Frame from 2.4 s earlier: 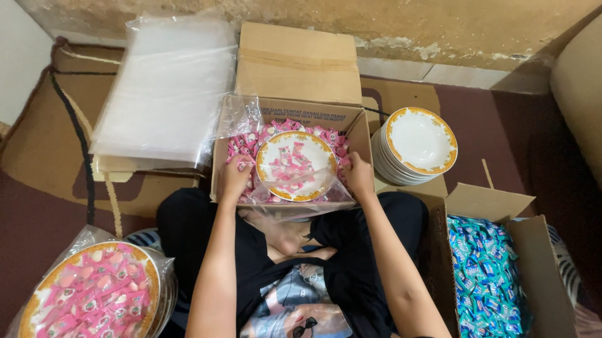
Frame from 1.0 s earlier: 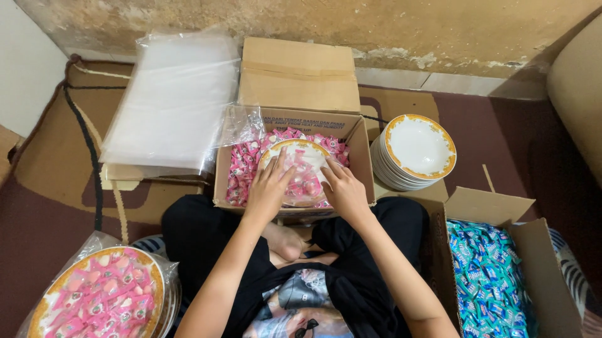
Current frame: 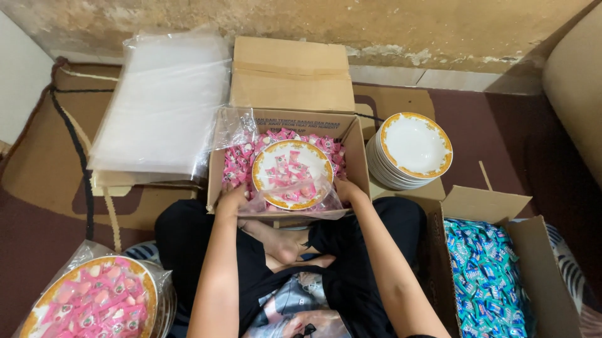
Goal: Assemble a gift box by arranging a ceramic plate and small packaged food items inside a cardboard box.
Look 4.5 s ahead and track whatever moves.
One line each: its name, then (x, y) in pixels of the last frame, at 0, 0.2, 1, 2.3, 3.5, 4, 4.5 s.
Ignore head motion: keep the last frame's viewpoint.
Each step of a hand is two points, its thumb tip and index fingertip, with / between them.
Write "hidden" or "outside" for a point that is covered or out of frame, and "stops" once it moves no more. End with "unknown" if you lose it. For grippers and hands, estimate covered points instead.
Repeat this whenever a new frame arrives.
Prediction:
left hand: (254, 210)/(248, 182) (248, 204)/(252, 192) (247, 192)/(250, 191) (239, 177)/(243, 166) (274, 197)/(278, 184) (240, 177)/(241, 174) (257, 210)/(244, 185)
right hand: (323, 199)/(330, 181) (323, 199)/(329, 191) (329, 190)/(334, 189) (346, 180)/(345, 181) (315, 189)/(313, 173) (352, 161)/(347, 158) (329, 203)/(326, 183)

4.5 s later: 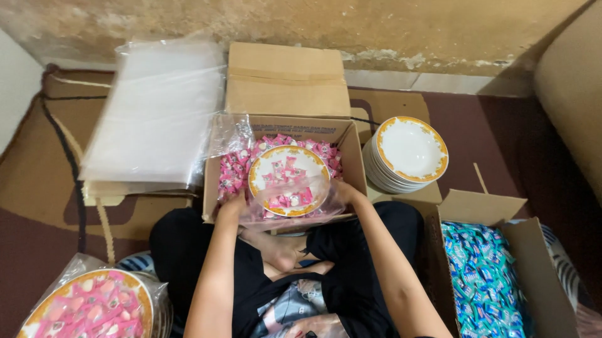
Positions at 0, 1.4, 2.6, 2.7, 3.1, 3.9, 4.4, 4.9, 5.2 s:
clear plastic bag: (289, 201) (289, 201) (289, 201) (289, 201) (288, 184) (284, 200) stops
handful of pink candies: hidden (230, 184) (250, 167) (278, 190) hidden hidden hidden hidden hidden
handful of pink candies: hidden (338, 178) (337, 157) (321, 181) hidden hidden hidden hidden hidden
left hand: (255, 212)/(241, 186) (245, 192)/(241, 180) (252, 176)/(254, 155) (272, 198)/(282, 180) (269, 190)/(277, 175) (222, 160)/(223, 156) (252, 203)/(242, 184) (244, 208)/(243, 204) (240, 198)/(237, 199)
right hand: (326, 202)/(323, 182) (330, 188)/(328, 187) (346, 170)/(340, 156) (333, 188)/(321, 176) (317, 197)/(305, 186) (348, 158)/(342, 151) (319, 207)/(324, 199) (321, 214)/(325, 205) (325, 200)/(329, 195)

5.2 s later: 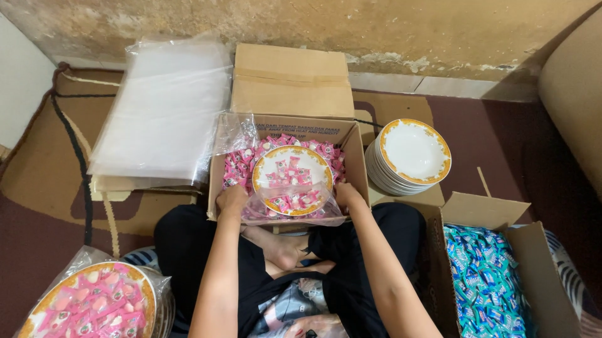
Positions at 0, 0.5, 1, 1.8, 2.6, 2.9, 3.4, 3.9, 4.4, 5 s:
clear plastic bag: (293, 201) (293, 201) (293, 201) (293, 201) (293, 201) (293, 201) (295, 188) (294, 186) (296, 192) (294, 194)
handful of pink candies: hidden hidden hidden (244, 184) (244, 177) (245, 162) (284, 182) hidden hidden hidden
handful of pink candies: hidden hidden hidden hidden (341, 179) (351, 159) (314, 189) hidden hidden hidden
left hand: (247, 196)/(244, 196) (248, 193)/(243, 190) (245, 185)/(246, 181) (248, 187)/(250, 183) (250, 181)/(255, 174) (250, 169)/(251, 150) (280, 199)/(293, 185) (273, 213)/(283, 182) (279, 212)/(287, 197) (254, 195)/(252, 172)
right hand: (331, 200)/(335, 195) (337, 188)/(336, 190) (341, 184)/(336, 181) (332, 198)/(333, 195) (341, 179)/(342, 181) (359, 163)/(356, 159) (314, 194)/(314, 191) (333, 196)/(324, 173) (344, 208)/(333, 178) (327, 181)/(328, 170)

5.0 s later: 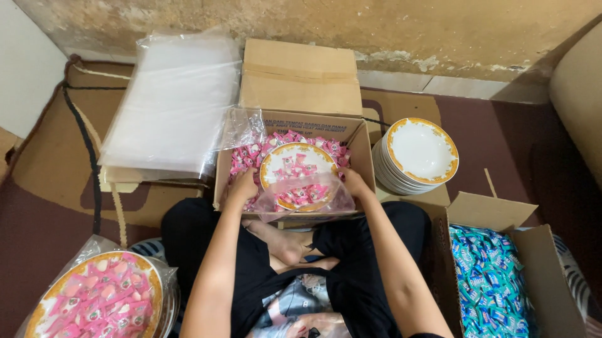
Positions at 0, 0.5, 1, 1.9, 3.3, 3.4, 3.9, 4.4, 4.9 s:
clear plastic bag: (299, 193) (299, 193) (299, 193) (299, 193) (301, 185) (301, 182) (303, 176) stops
handful of pink candies: hidden hidden hidden (238, 179) (296, 186) (296, 186) hidden hidden hidden
handful of pink candies: hidden hidden hidden (344, 177) (319, 185) (317, 184) hidden hidden hidden
left hand: (258, 194)/(257, 171) (256, 209)/(253, 201) (256, 200)/(254, 200) (239, 187)/(244, 188) (291, 189)/(303, 185) (290, 188)/(302, 184) (287, 191)/(294, 166) (286, 215)/(297, 186) (289, 211)/(298, 172)
right hand: (333, 182)/(333, 170) (333, 199)/(336, 184) (337, 190)/(337, 195) (339, 183)/(343, 187) (326, 184)/(324, 182) (322, 182)/(318, 181) (333, 174)/(326, 167) (330, 166)/(330, 163) (342, 170)/(325, 157)

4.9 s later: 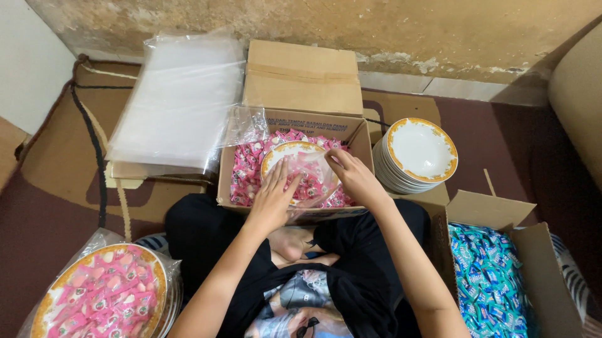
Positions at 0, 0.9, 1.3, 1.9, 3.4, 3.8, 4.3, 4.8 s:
clear plastic bag: (307, 180) (300, 193) (300, 193) (300, 193) (300, 193) (300, 193) (300, 193) (298, 183)
handful of pink candies: hidden hidden hidden hidden (236, 178) (238, 177) (239, 160) (291, 183)
handful of pink candies: hidden hidden hidden hidden hidden (343, 182) (360, 169) (314, 186)
left hand: (290, 214)/(300, 175) (262, 208)/(251, 178) (262, 212)/(260, 202) (250, 196)/(246, 188) (244, 186)/(246, 178) (248, 185)/(248, 179) (248, 160)/(246, 155) (287, 186)/(293, 181)
right hand: (343, 173)/(327, 161) (338, 197)/(346, 176) (336, 200)/(342, 195) (339, 191)/(338, 194) (333, 195)/(335, 194) (340, 190)/(340, 192) (365, 176)/(363, 163) (316, 194)/(311, 182)

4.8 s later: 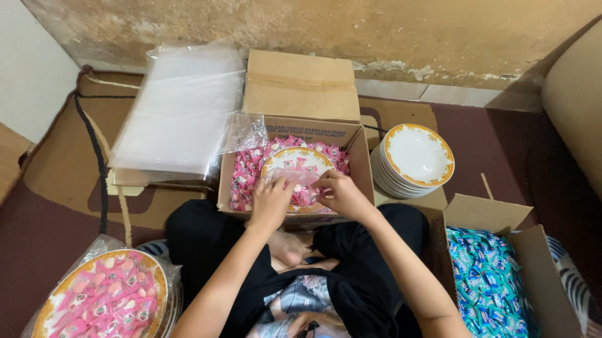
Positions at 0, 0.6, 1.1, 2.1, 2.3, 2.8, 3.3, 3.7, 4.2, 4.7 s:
handful of pink candies: hidden hidden hidden hidden hidden hidden (246, 179) (252, 156) (289, 176) hidden
handful of pink candies: hidden hidden hidden hidden hidden (346, 184) (345, 182) (353, 157) (316, 182) hidden
left hand: (288, 191)/(294, 186) (286, 183)/(286, 176) (253, 198)/(249, 183) (262, 209)/(260, 207) (262, 203)/(260, 199) (252, 198)/(250, 197) (247, 183)/(250, 178) (253, 163)/(251, 150) (287, 192)/(294, 180) (298, 198)/(293, 165)
right hand: (317, 199)/(312, 188) (330, 186)/(321, 180) (337, 192)/(338, 191) (333, 192)/(334, 195) (334, 200)/(334, 200) (340, 198)/(346, 186) (344, 188)/(339, 185) (357, 160)/(355, 153) (321, 187)/(311, 182) (331, 195)/(327, 173)

